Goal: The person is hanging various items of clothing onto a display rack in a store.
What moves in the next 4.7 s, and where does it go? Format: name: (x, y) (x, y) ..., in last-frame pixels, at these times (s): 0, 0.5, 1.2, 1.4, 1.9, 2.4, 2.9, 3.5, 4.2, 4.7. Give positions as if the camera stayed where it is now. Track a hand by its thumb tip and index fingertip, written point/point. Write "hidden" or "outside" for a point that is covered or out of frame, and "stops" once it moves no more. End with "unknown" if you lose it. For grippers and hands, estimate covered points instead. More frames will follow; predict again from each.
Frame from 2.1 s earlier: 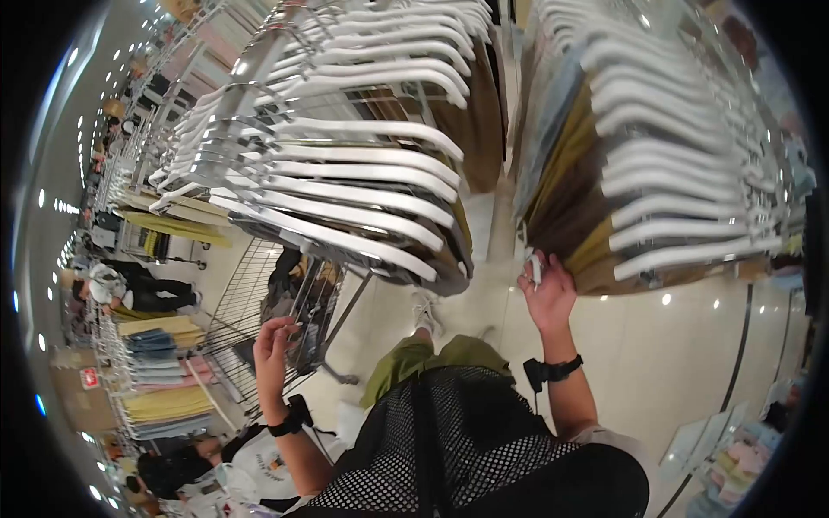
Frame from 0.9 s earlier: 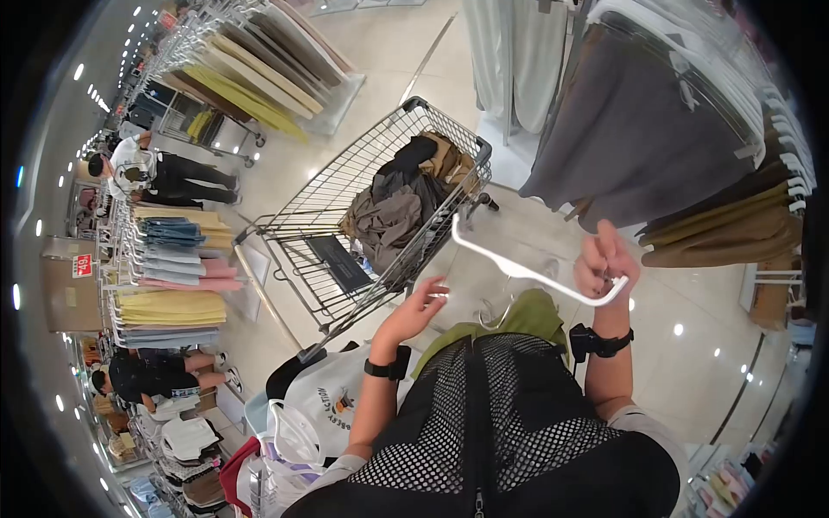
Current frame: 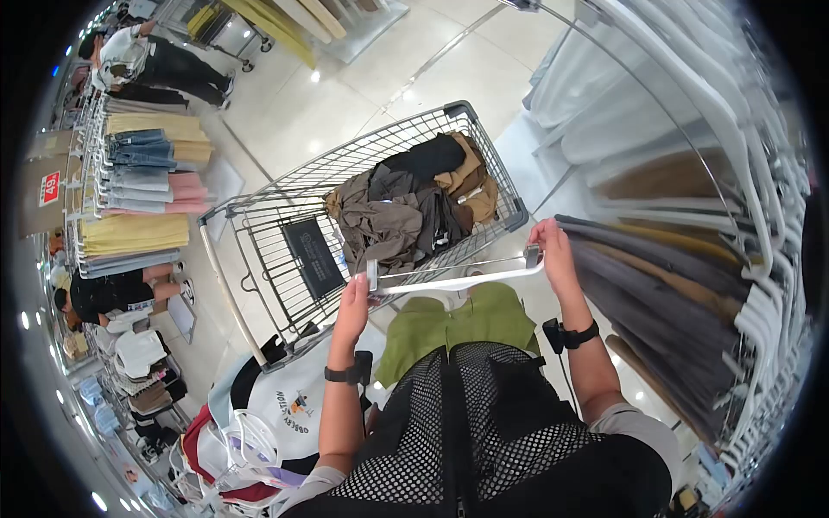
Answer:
white clip hanger: (456, 282) (464, 270) (448, 238) (447, 252) (436, 262) (437, 267) stops
left hand: (360, 272)/(376, 274) (386, 267)/(377, 256) (382, 245)/(376, 240) (386, 260)/(381, 257) (372, 267)/(366, 261) (379, 277)/(383, 275) stops
right hand: (550, 215)/(534, 233) (537, 197)/(526, 217) (496, 197)/(503, 186) (490, 206)/(497, 194) (475, 222)/(490, 218) (473, 230)/(493, 228) stops

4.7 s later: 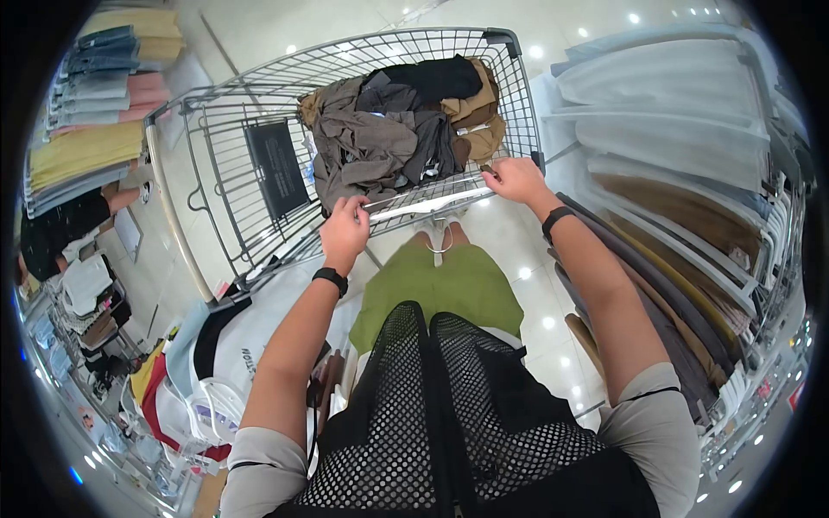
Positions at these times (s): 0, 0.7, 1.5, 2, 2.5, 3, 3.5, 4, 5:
white clip hanger: (429, 206) (424, 212) (429, 212) (429, 207) (444, 234) (498, 298) (486, 322) (496, 313) (431, 353)
left hand: (360, 206)/(364, 199) (360, 211)/(363, 204) (360, 211)/(365, 203) (359, 211)/(362, 198) (376, 216)/(378, 196) (453, 231)/(448, 237) (454, 269)/(445, 270) (356, 228)/(354, 221) (376, 181)/(375, 163)
right hand: (484, 172)/(502, 176) (483, 179)/(500, 182) (484, 180)/(500, 183) (483, 183)/(499, 184) (528, 218)/(538, 211) (533, 331)/(568, 317) (488, 332)/(500, 318) (495, 319)/(498, 314) (431, 357)/(430, 356)

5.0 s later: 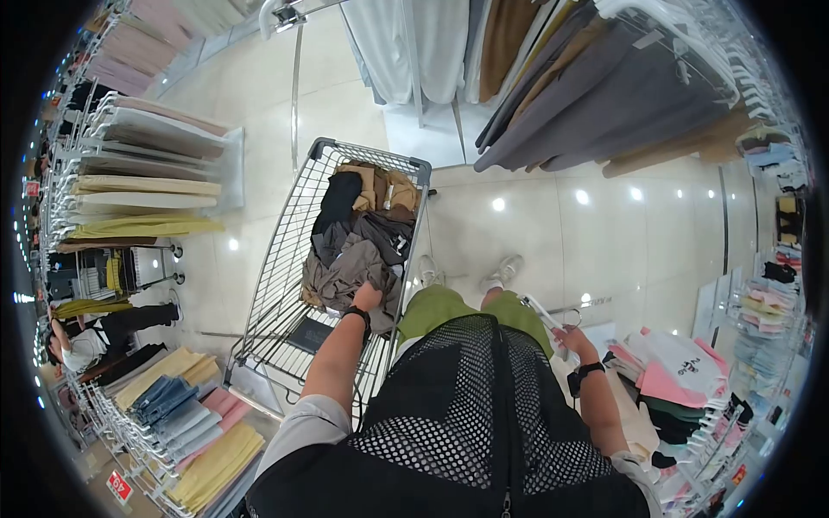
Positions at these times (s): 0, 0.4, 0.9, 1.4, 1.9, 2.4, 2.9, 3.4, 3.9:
white clip hanger: (553, 324) (568, 266) (628, 209) (681, 246) (682, 261) (676, 204) (718, 154) (717, 147) (697, 228)
gray-brown pants: (352, 272) (468, 200) (696, 281) (677, 304) (683, 300) (662, 264) (682, 205) (693, 180) (677, 190)
left hand: (381, 285)/(372, 279) (503, 218)/(493, 196) (696, 326)/(703, 302) (679, 321)/(681, 311) (642, 207)/(632, 204) (643, 198)/(623, 199) (632, 156)/(620, 169) (639, 150)/(639, 156) (666, 146)/(675, 138)
right hand: (554, 325)/(558, 326) (571, 273)/(572, 265) (612, 242)/(630, 219) (670, 274)/(677, 257) (683, 287)/(678, 276) (680, 229)/(677, 216) (723, 179)/(719, 168) (720, 172)/(718, 155) (699, 226)/(700, 219)

